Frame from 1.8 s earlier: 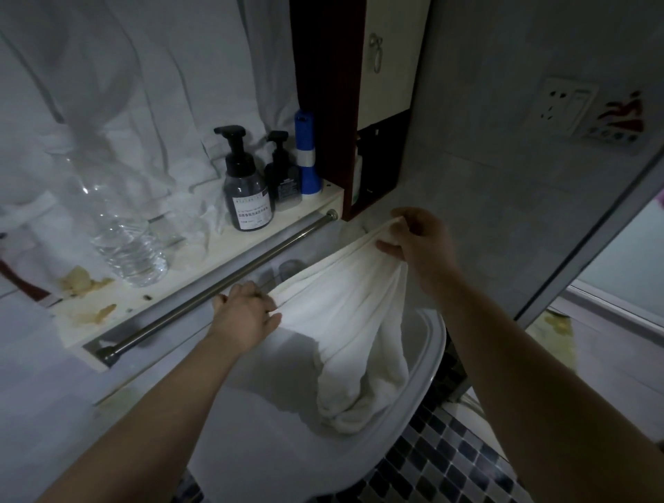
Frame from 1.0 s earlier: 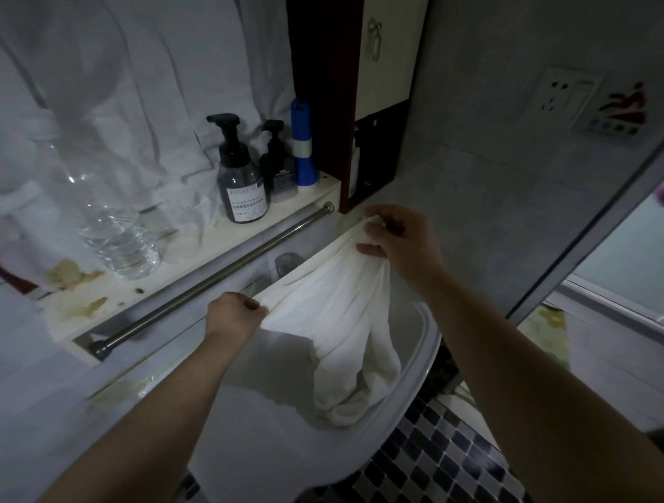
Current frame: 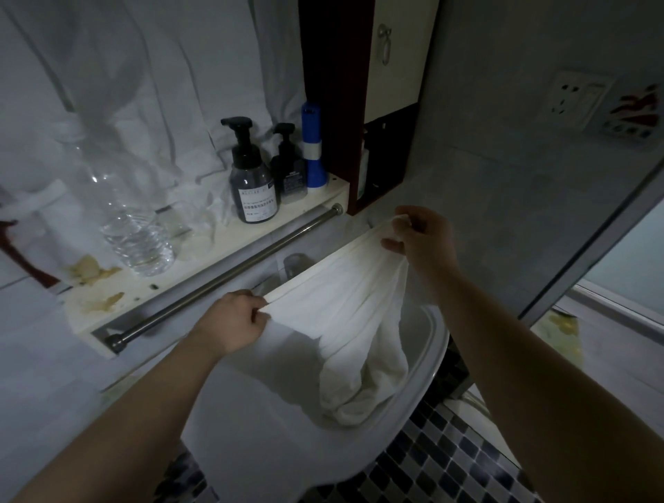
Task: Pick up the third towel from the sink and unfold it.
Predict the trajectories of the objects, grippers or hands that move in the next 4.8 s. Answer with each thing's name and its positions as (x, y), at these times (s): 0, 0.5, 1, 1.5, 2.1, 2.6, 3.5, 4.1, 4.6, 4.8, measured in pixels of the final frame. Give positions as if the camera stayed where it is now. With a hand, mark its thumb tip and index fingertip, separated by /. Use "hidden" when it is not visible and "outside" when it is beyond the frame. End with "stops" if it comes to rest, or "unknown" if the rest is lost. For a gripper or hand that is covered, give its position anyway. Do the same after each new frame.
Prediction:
white towel: (355, 316) (355, 306) (353, 271) (351, 196) (336, 161) (303, 180) (228, 197) (148, 219) (86, 271) (74, 351)
left hand: (261, 311)/(265, 313) (263, 256)/(261, 243) (263, 181)/(269, 182) outside outside outside unknown
right hand: (395, 218)/(395, 209) (419, 221)/(420, 207) (441, 172)/(442, 156) outside outside outside outside outside outside outside

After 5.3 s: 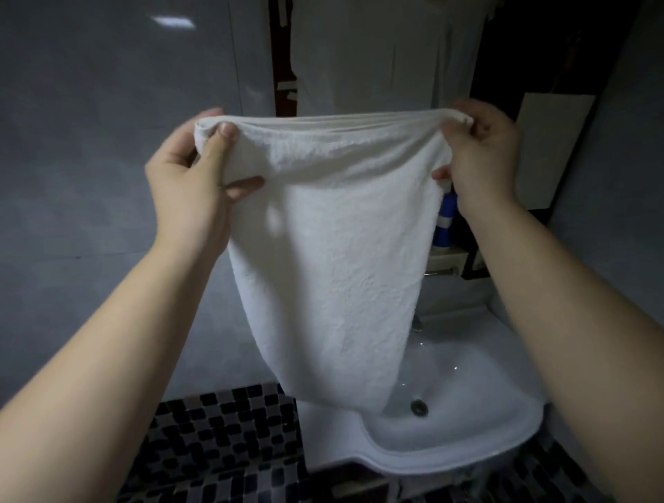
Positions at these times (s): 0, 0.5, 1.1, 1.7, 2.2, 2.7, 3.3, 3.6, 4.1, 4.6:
white towel: (332, 264) (352, 265) (345, 260) (338, 306) (337, 309) (341, 268) (343, 210) (338, 200) (342, 256) (346, 355)
left hand: (230, 127)/(230, 117) (268, 72)/(269, 69) (292, 171)/(293, 168) (279, 252)/(283, 250) (281, 257)/(283, 254) (270, 165)/(273, 161) (271, 51)/(277, 48) (272, 73)/(277, 70) (266, 159)/(274, 155) (271, 266)/(274, 264)
right hand: (451, 119)/(454, 100) (448, 85)/(449, 71) (406, 172)/(407, 163) (397, 247)/(393, 235) (391, 248)/(388, 239) (413, 163)/(414, 152) (412, 70)/(414, 53) (416, 92)/(418, 77) (437, 161)/(436, 148) (431, 266)/(429, 256)

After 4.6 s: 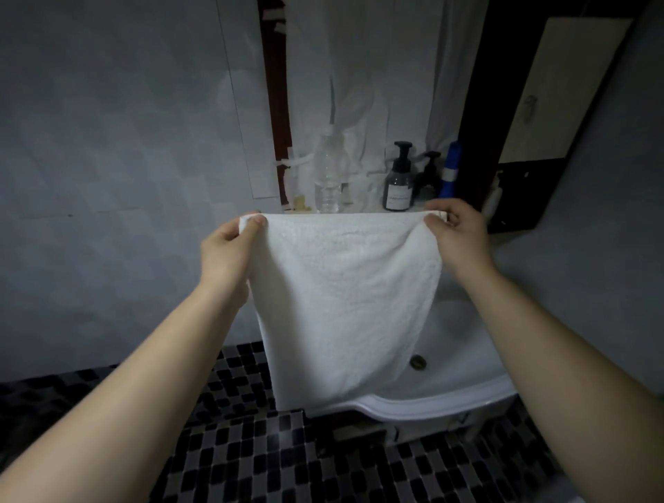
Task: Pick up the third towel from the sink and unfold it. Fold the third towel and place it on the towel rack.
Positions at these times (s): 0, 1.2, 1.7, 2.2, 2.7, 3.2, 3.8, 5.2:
white towel: (337, 306) (340, 356) (340, 362) (338, 376) (337, 373) (338, 369) (338, 369) (335, 363)
left hand: (258, 215)/(261, 214) (282, 303)/(284, 311) (299, 314)/(294, 331) (287, 338)/(282, 355) (293, 331)/(288, 340) (293, 334)/(289, 343) (289, 328)/(285, 330) (303, 318)/(294, 319)
right hand: (429, 216)/(426, 204) (368, 296)/(367, 290) (368, 313)/(371, 320) (363, 325)/(366, 333) (361, 324)/(360, 334) (360, 327)/(358, 334) (355, 321)/(353, 321) (358, 329)/(353, 322)

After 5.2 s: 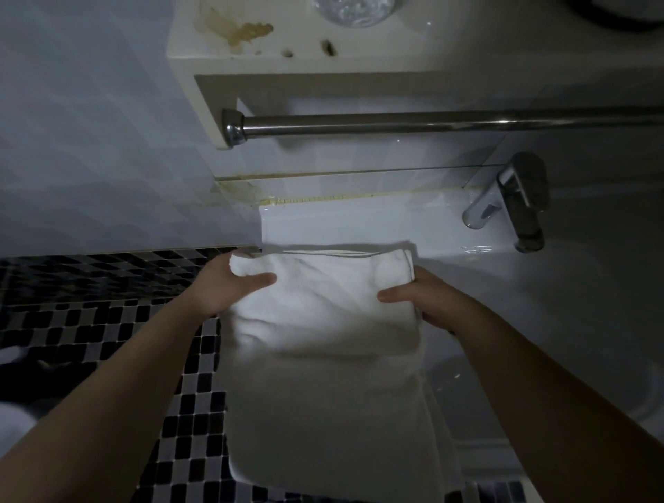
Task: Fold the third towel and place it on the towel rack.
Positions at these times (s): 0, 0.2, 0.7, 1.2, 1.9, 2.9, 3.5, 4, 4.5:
white towel: (327, 365) (328, 343) (328, 347) (327, 350) (324, 349) (331, 321) (325, 311) (327, 312) (326, 320)
left hand: (277, 273)/(262, 262) (265, 256)/(249, 239) (242, 295)/(251, 278) (258, 287)/(272, 251) (241, 239)/(245, 246) (269, 232)/(228, 195) (250, 229)/(239, 238) (265, 289)/(264, 280) (252, 313)/(259, 323)
right hand: (380, 299)/(373, 277) (387, 268)/(394, 248) (374, 307)/(375, 239) (378, 307)/(380, 281) (392, 282)/(395, 263) (398, 233)/(395, 222) (409, 210)/(416, 203) (371, 306)/(386, 239) (386, 267)/(401, 272)

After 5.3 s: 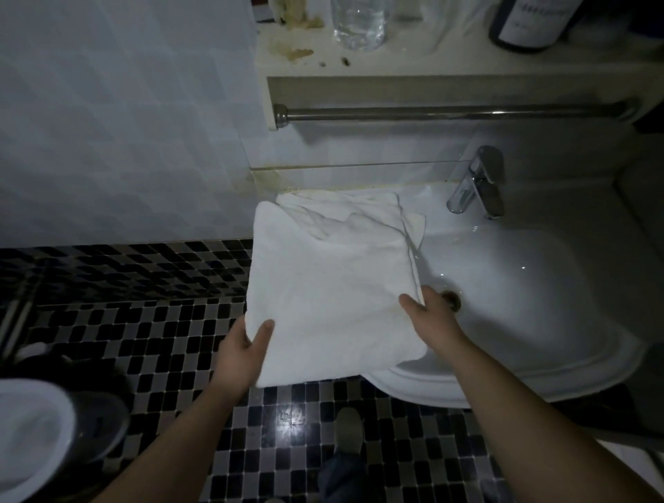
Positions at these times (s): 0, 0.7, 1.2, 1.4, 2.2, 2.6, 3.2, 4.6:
white towel: (334, 290) (338, 290) (337, 289) (335, 288) (334, 288) (340, 264) (395, 249) hidden
left hand: (271, 321)/(267, 315) (300, 259)/(282, 238) (285, 241)/(260, 229) (275, 232)/(271, 239) (290, 250)/(289, 264) (283, 215)/(276, 227) (332, 158)/(327, 158) unknown
right hand: (401, 296)/(405, 298) (379, 230)/(394, 205) (355, 222)/(362, 219) (371, 207)/(385, 196) (372, 257)/(370, 263) (394, 231)/(394, 219) (520, 204)/(532, 192) unknown

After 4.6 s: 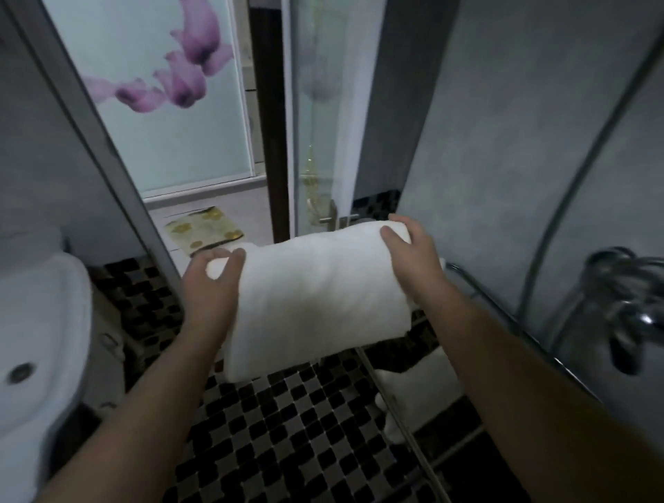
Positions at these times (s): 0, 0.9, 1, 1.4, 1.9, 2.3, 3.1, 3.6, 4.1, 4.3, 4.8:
white towel: (320, 296) (471, 414) (491, 436) (584, 495) outside outside (575, 497) (560, 502) outside (566, 501) outside
left hand: (237, 248)/(232, 256) (410, 314)/(400, 309) (431, 335)/(421, 325) (521, 410)/(503, 389) (557, 502)/(564, 471) outside/(525, 457) outside/(500, 498) outside outside/(502, 497) (508, 501)/(514, 501) (488, 491)/(469, 474)
right hand: (387, 227)/(388, 217) (615, 360)/(622, 341) (653, 383)/(660, 364) outside outside outside (620, 419)/(620, 405) (608, 432)/(592, 410) (589, 434)/(604, 431) (596, 425)/(603, 428) (590, 418)/(603, 426)

